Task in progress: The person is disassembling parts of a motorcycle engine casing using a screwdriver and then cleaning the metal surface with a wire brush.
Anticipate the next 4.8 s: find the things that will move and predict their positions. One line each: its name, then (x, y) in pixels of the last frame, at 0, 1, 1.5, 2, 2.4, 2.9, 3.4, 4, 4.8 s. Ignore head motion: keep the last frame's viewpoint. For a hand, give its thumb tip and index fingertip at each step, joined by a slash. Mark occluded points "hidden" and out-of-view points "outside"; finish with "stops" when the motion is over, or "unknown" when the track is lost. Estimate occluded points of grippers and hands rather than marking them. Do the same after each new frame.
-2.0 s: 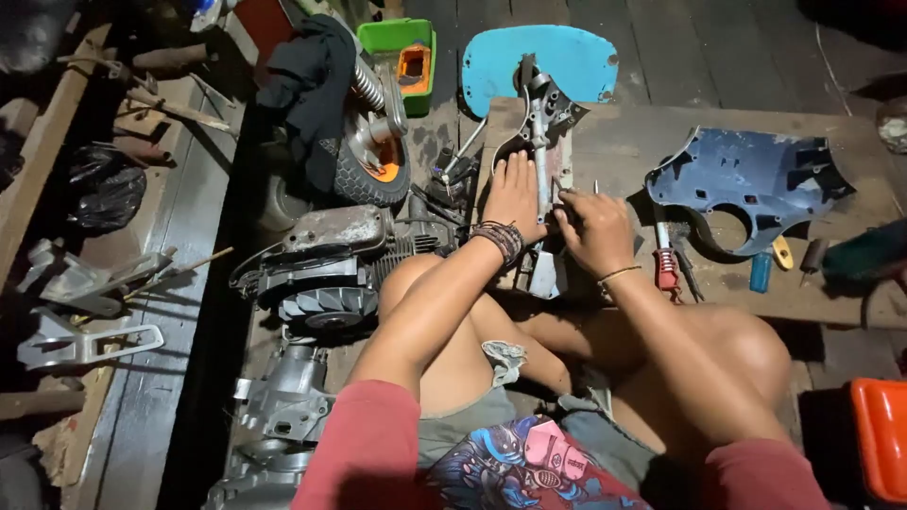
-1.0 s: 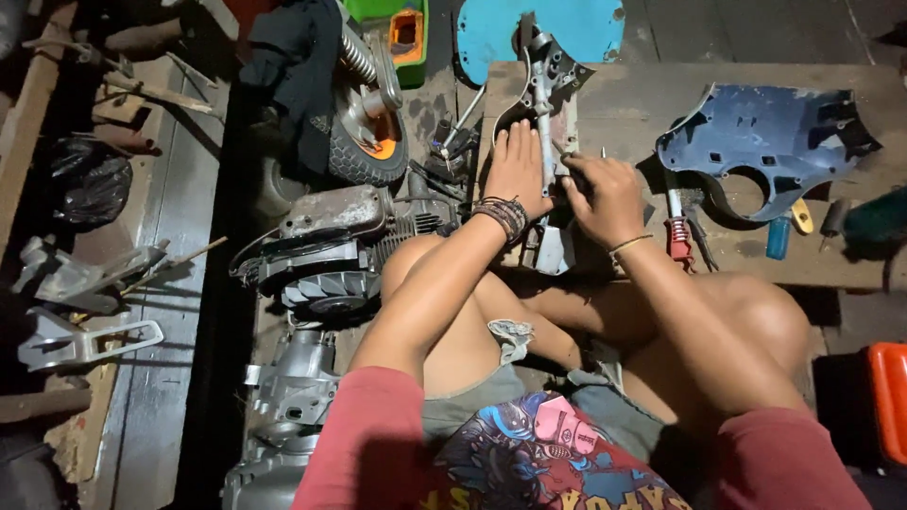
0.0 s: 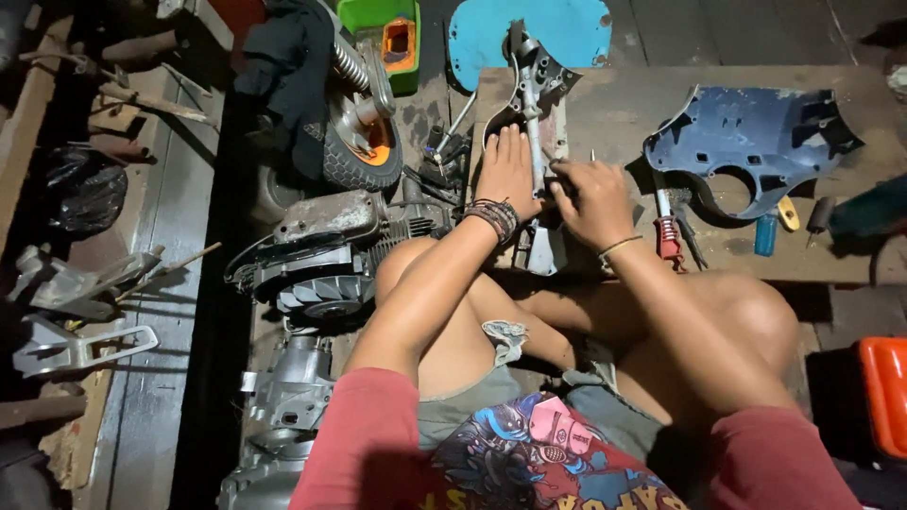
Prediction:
black-handled screwdriver-like tool: (558, 173) (575, 164) (563, 169) (561, 173) (565, 171) (572, 171) (577, 171) (583, 175) (583, 175)
left hand: (541, 203)/(521, 136) (551, 204)/(520, 136) (548, 203)/(523, 136) (545, 204)/(524, 138) (551, 204)/(523, 137) (551, 207)/(520, 139) (548, 203)/(521, 140) (553, 202)/(540, 168) (554, 182)/(545, 162)
right hand: (557, 186)/(555, 170) (574, 175)/(579, 163) (562, 184)/(563, 166) (561, 189)/(561, 168) (566, 180)/(568, 165) (569, 181)/(573, 168) (571, 181)/(586, 174) (582, 189)/(585, 174) (583, 189)/(583, 174)

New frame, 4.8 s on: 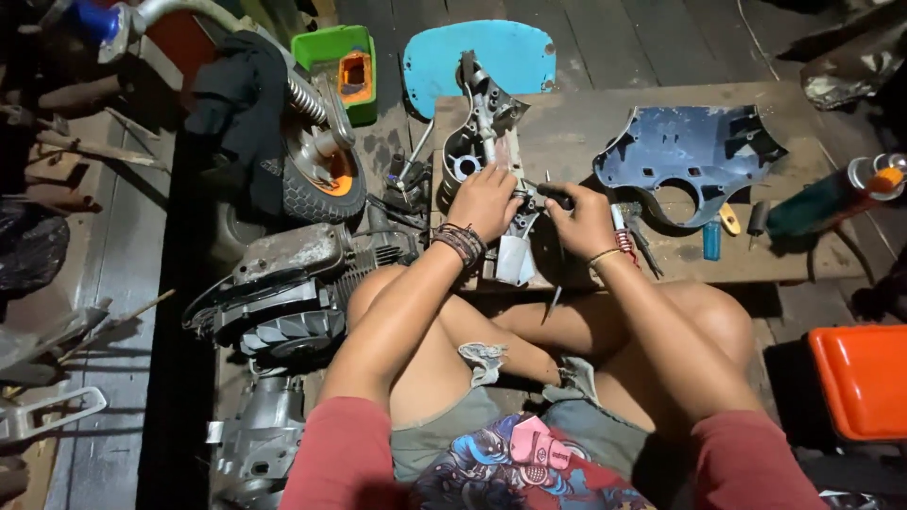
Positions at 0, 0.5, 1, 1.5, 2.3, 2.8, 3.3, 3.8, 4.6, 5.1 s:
left hand: (520, 201)/(510, 183) (519, 204)/(510, 175) (518, 203)/(508, 179) (512, 206)/(504, 181) (510, 209)/(509, 181) (510, 207)/(507, 183) (509, 207)/(505, 183) (510, 206)/(505, 183) (501, 201)/(516, 157) (520, 212)/(518, 157)

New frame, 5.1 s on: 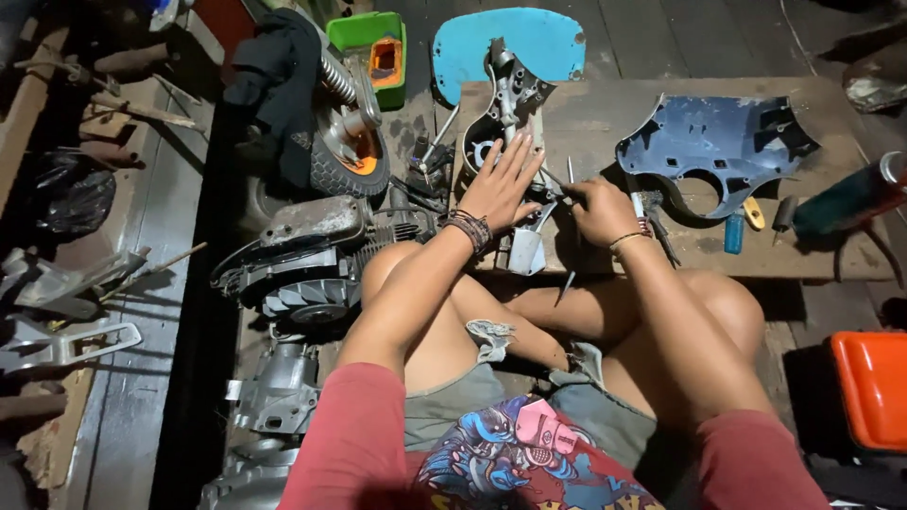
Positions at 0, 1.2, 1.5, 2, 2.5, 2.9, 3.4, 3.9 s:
left hand: (541, 205)/(543, 149) (538, 205)/(531, 161) stops
right hand: (576, 209)/(568, 192) (578, 204)/(582, 187) (587, 199)/(585, 180) (572, 201)/(568, 179) (574, 203)/(572, 184) stops

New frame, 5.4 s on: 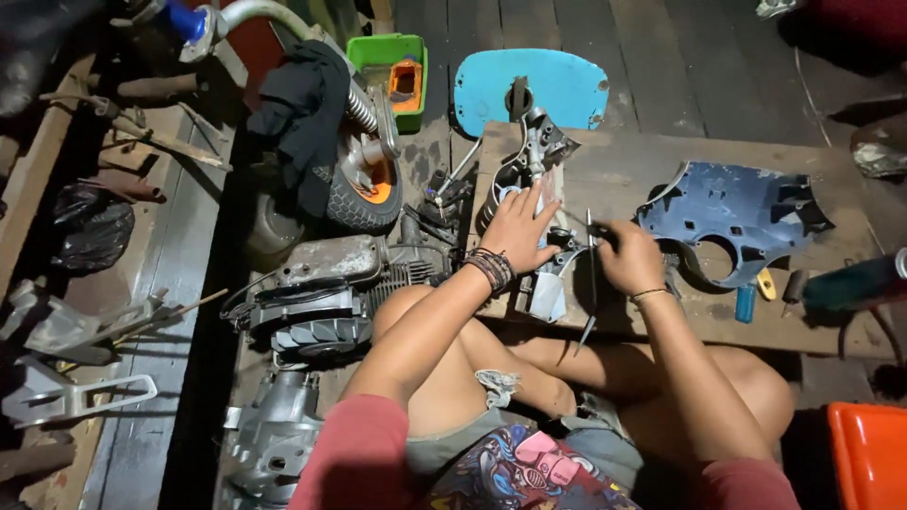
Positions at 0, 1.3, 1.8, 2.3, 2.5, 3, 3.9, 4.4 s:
black-handled screwdriver-like tool: (595, 232) (772, 405) (867, 505) outside (855, 409) (617, 266) (564, 202) (563, 205)
left hand: (556, 251)/(555, 200) (696, 316)/(702, 307) (826, 426)/(839, 428) (864, 399)/(894, 408) (770, 305)/(804, 307) (533, 178)/(514, 151) (530, 190)/(507, 151) (527, 193)/(511, 152)
right hand: (602, 245)/(598, 228) (755, 434)/(755, 424) outside/(831, 506) (859, 495)/(891, 486) (796, 423)/(829, 409) (605, 295)/(618, 269) (569, 214)/(570, 203) (569, 221)/(570, 208)

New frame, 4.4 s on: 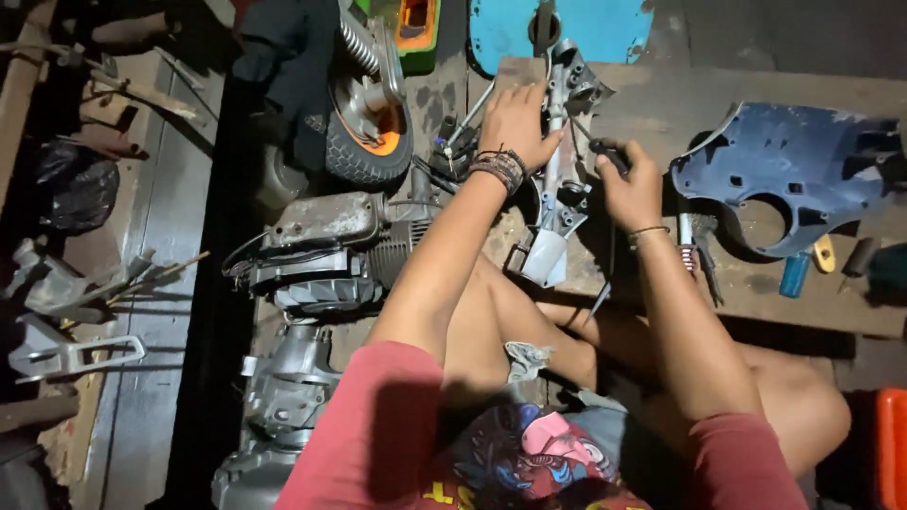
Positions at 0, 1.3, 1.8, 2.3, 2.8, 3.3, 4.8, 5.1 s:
black-handled screwdriver-like tool: (598, 144) (607, 141) (602, 151) (607, 155) (635, 181) (642, 160) (630, 45) (646, 55)
grey metal casing with tube: (554, 156) (552, 159) (559, 164) (561, 167) (552, 168) (542, 155) (560, 182) (552, 157)
left hand: (556, 130)/(539, 80) (565, 136)/(544, 77) (569, 144)/(552, 82) (573, 150)/(547, 80) (545, 158)/(521, 83) (528, 169)/(509, 91) (565, 138)/(548, 131) (557, 105)/(538, 102)
right hand: (603, 163)/(606, 148) (610, 157)/(613, 142) (605, 165)/(612, 152) (605, 169)/(622, 155) (636, 203)/(637, 183) (635, 197)/(643, 155) (624, 33)/(632, 28) (625, 45)/(654, 38)

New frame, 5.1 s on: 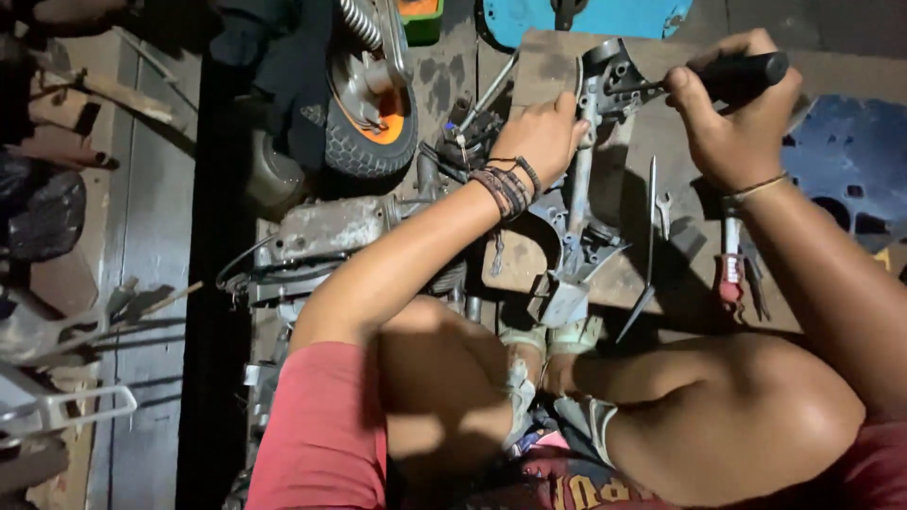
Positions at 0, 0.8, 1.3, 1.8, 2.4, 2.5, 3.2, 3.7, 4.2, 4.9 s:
black-handled screwdriver-like tool: (694, 81) (632, 125) (636, 114) (624, 114) (623, 118) (623, 118) (630, 108) (629, 112) (634, 93) (626, 108)
left hand: (582, 122)/(561, 116) (575, 125)/(554, 116) (576, 132)/(552, 123) (579, 137)/(557, 111) (576, 142)/(547, 116) (577, 141)/(552, 114) (565, 147)/(553, 110) stops
right hand: (671, 67)/(705, 62) (619, 140)/(614, 119) (620, 122)/(617, 101) (628, 134)/(621, 106) (604, 126)/(605, 104) (606, 124)/(606, 102) (609, 118)/(606, 93) (610, 121)/(608, 101) (617, 98)/(618, 89) (606, 122)/(598, 107)

